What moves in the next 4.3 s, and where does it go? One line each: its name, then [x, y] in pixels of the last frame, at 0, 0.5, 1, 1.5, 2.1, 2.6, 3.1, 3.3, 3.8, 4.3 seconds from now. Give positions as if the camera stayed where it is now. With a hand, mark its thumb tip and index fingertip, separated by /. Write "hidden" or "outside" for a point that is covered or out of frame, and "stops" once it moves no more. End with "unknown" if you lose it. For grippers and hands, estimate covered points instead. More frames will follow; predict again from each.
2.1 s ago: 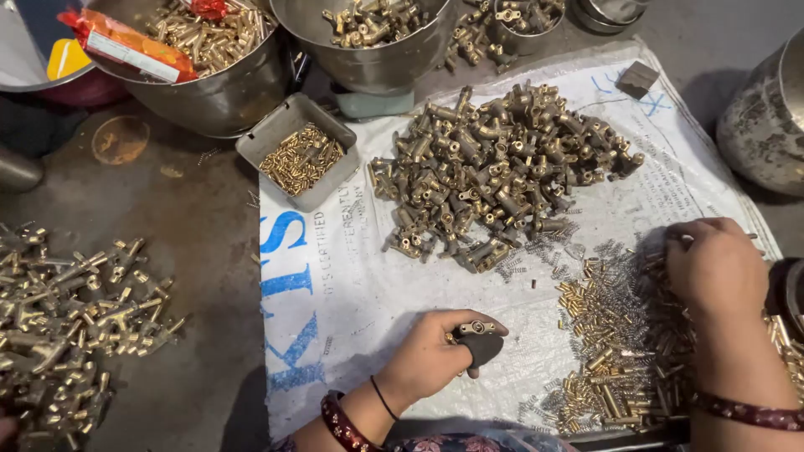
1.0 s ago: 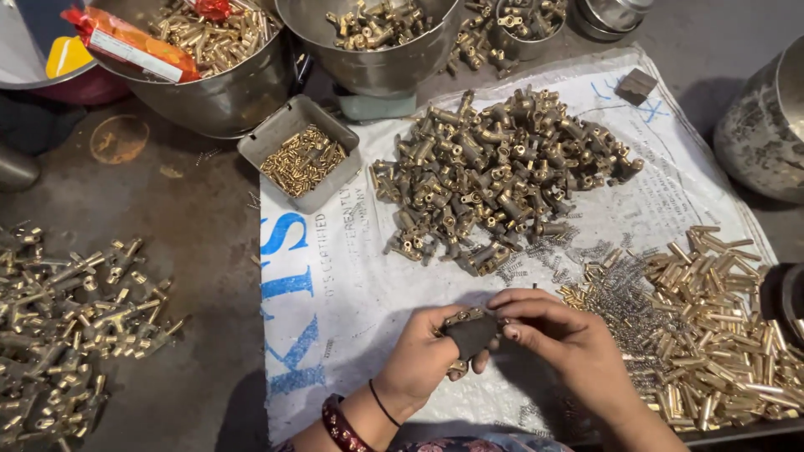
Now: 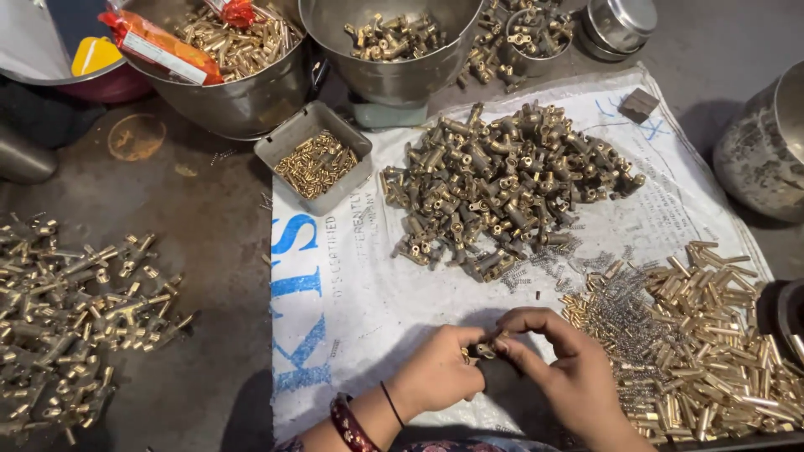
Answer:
brass valve body: [482, 350] [461, 367] [463, 354] [455, 360] hidden hidden hidden hidden hidden hidden
brass valve body: hidden hidden hidden hidden hidden hidden hidden [478, 256] [466, 329] [500, 333]
left hand: [489, 373]/[503, 360] [491, 333]/[497, 353] [474, 303]/[489, 345] [468, 308]/[474, 326] [280, 265]/[276, 234] [322, 353]/[316, 322] [461, 291]/[469, 261] [463, 280]/[460, 268] [479, 339]/[471, 328] [515, 353]/[507, 320]
right hand: [508, 346]/[509, 333] [580, 291]/[579, 276] [559, 299]/[562, 286] [491, 349]/[489, 333] [516, 338]/[519, 325] [540, 344]/[542, 336] [548, 342]/[553, 329] [560, 338]/[560, 327] [532, 288]/[529, 274] [523, 335]/[523, 318]

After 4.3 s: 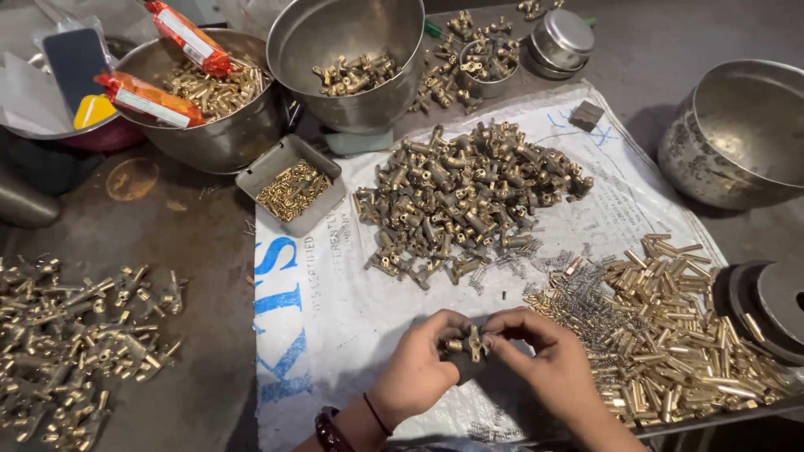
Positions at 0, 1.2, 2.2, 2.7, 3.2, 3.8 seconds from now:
brass valve body: [469, 344] [451, 351] [458, 354] [444, 356] [434, 342] [442, 356]
left hand: [480, 361]/[473, 331] [468, 363]/[474, 353] [463, 380]/[469, 364] [456, 331]/[463, 365] [444, 306]/[456, 346] [445, 318]/[456, 343]
right hand: [493, 345]/[492, 329] [655, 240]/[658, 232] [478, 351]/[485, 337] [542, 304]/[542, 289] [518, 296]/[526, 285] [460, 360]/[460, 341]

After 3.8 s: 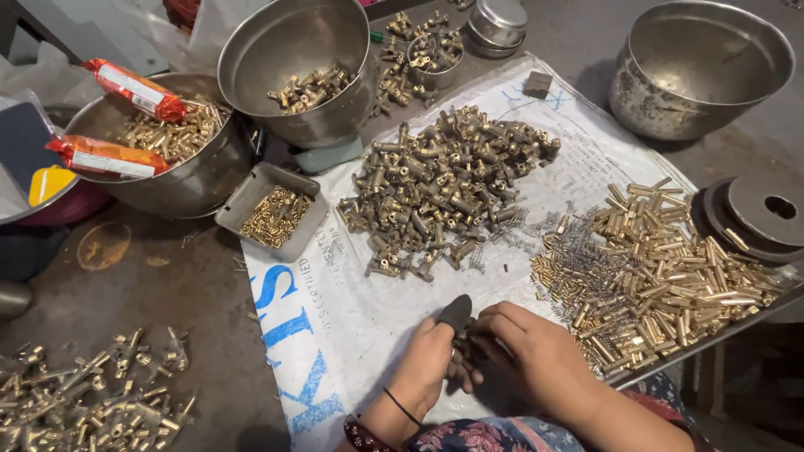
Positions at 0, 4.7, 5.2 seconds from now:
left hand: [457, 310]/[473, 332] [481, 412]/[485, 411] [496, 406]/[501, 400]

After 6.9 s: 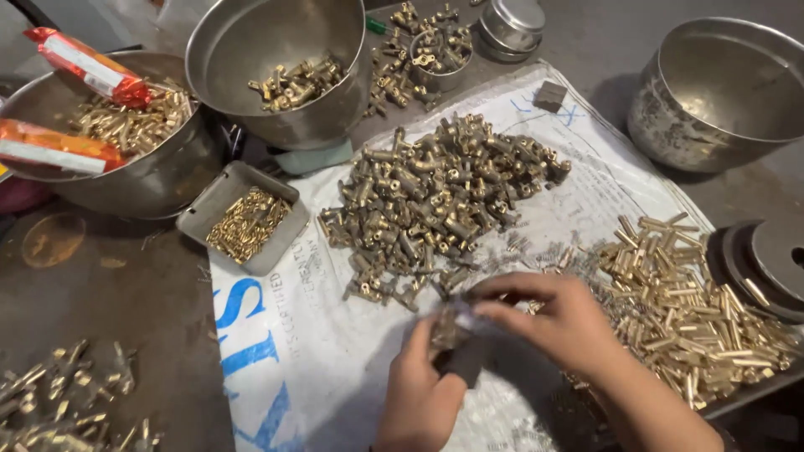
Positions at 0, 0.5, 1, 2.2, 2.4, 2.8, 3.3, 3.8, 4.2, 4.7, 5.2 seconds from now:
brass valve body: [446, 329] [469, 361] [479, 369] [486, 375] [502, 383] [482, 370] [463, 353] [476, 376] hidden hidden hidden
brass valve body: hidden hidden hidden hidden hidden hidden hidden hidden [451, 267] [470, 369] [477, 387]
left hand: [483, 350]/[458, 303] [491, 379]/[488, 362] [482, 398]/[494, 362] [484, 401]/[487, 385] [514, 412]/[523, 396] [484, 343]/[496, 385] [449, 315]/[479, 371] [467, 340]/[487, 364] [510, 373]/[499, 416] [489, 383]/[498, 364] [476, 410]/[488, 385]
right hand: [488, 303]/[484, 280] [519, 233]/[516, 213] [514, 365]/[506, 352] [509, 372]/[508, 362] [520, 372]/[510, 370] [602, 301]/[596, 285] [533, 330]/[532, 315] [501, 379]/[500, 361] [462, 287]/[449, 260] [448, 283]/[445, 265] [460, 288]/[461, 282]

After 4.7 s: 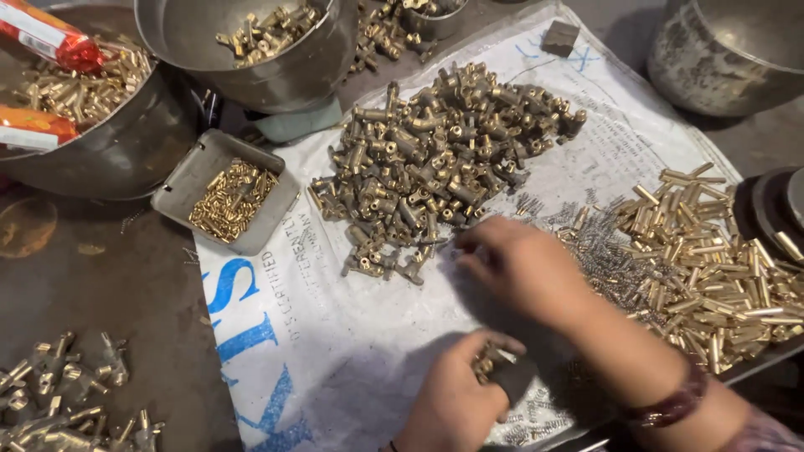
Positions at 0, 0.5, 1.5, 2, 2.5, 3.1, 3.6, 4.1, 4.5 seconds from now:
brass valve body: [487, 362] [495, 381] [502, 362] [498, 353] [481, 344] [493, 344] [513, 362] [497, 386] [484, 379]
brass pin: hidden hidden hidden hidden [580, 234] [543, 317] hidden hidden hidden
left hand: [509, 377]/[517, 356] [495, 405]/[507, 379] [517, 387]/[506, 371] [500, 375]/[506, 347] [510, 356]/[516, 339] [503, 367]/[512, 346] [514, 395]/[530, 372] [512, 362]/[523, 373] [490, 343]/[508, 362]
right hand: [462, 271]/[458, 252] [475, 275]/[475, 269] [485, 293]/[476, 271] [523, 354]/[524, 336] [594, 216]/[607, 206] [561, 324]/[547, 305] [538, 351]/[534, 335] [536, 362]/[522, 340] [562, 302]/[552, 285]

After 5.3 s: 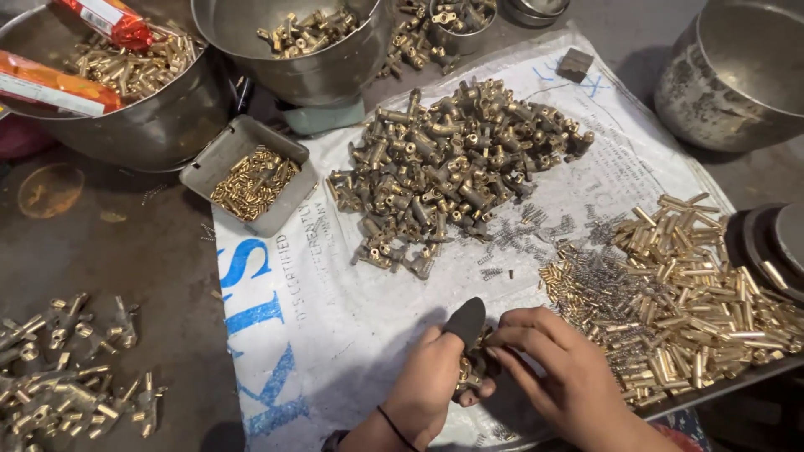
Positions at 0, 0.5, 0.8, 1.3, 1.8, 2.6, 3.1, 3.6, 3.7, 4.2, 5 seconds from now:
brass valve body: hidden [487, 223] [505, 234] [532, 336] [533, 336] [501, 336] [519, 356] [504, 357] [505, 361] [492, 342] [496, 352]
left hand: [468, 316]/[488, 343] [489, 338]/[508, 353] [505, 335]/[508, 337] [505, 343]/[506, 339] [492, 353]/[505, 342] [493, 372]/[496, 338] [502, 382]/[515, 340] [510, 374]/[509, 359] [511, 380]/[517, 358] [510, 351]/[523, 338] [500, 370]/[508, 344]
right hand: [503, 358]/[499, 339] [491, 218]/[500, 204] [515, 233]/[519, 217] [489, 269]/[483, 257] [541, 363]/[534, 322] [521, 348]/[520, 329] [535, 347]/[531, 331] [541, 360]/[512, 350] [530, 357]/[516, 341] [648, 220]/[655, 209] [524, 341]/[515, 326]

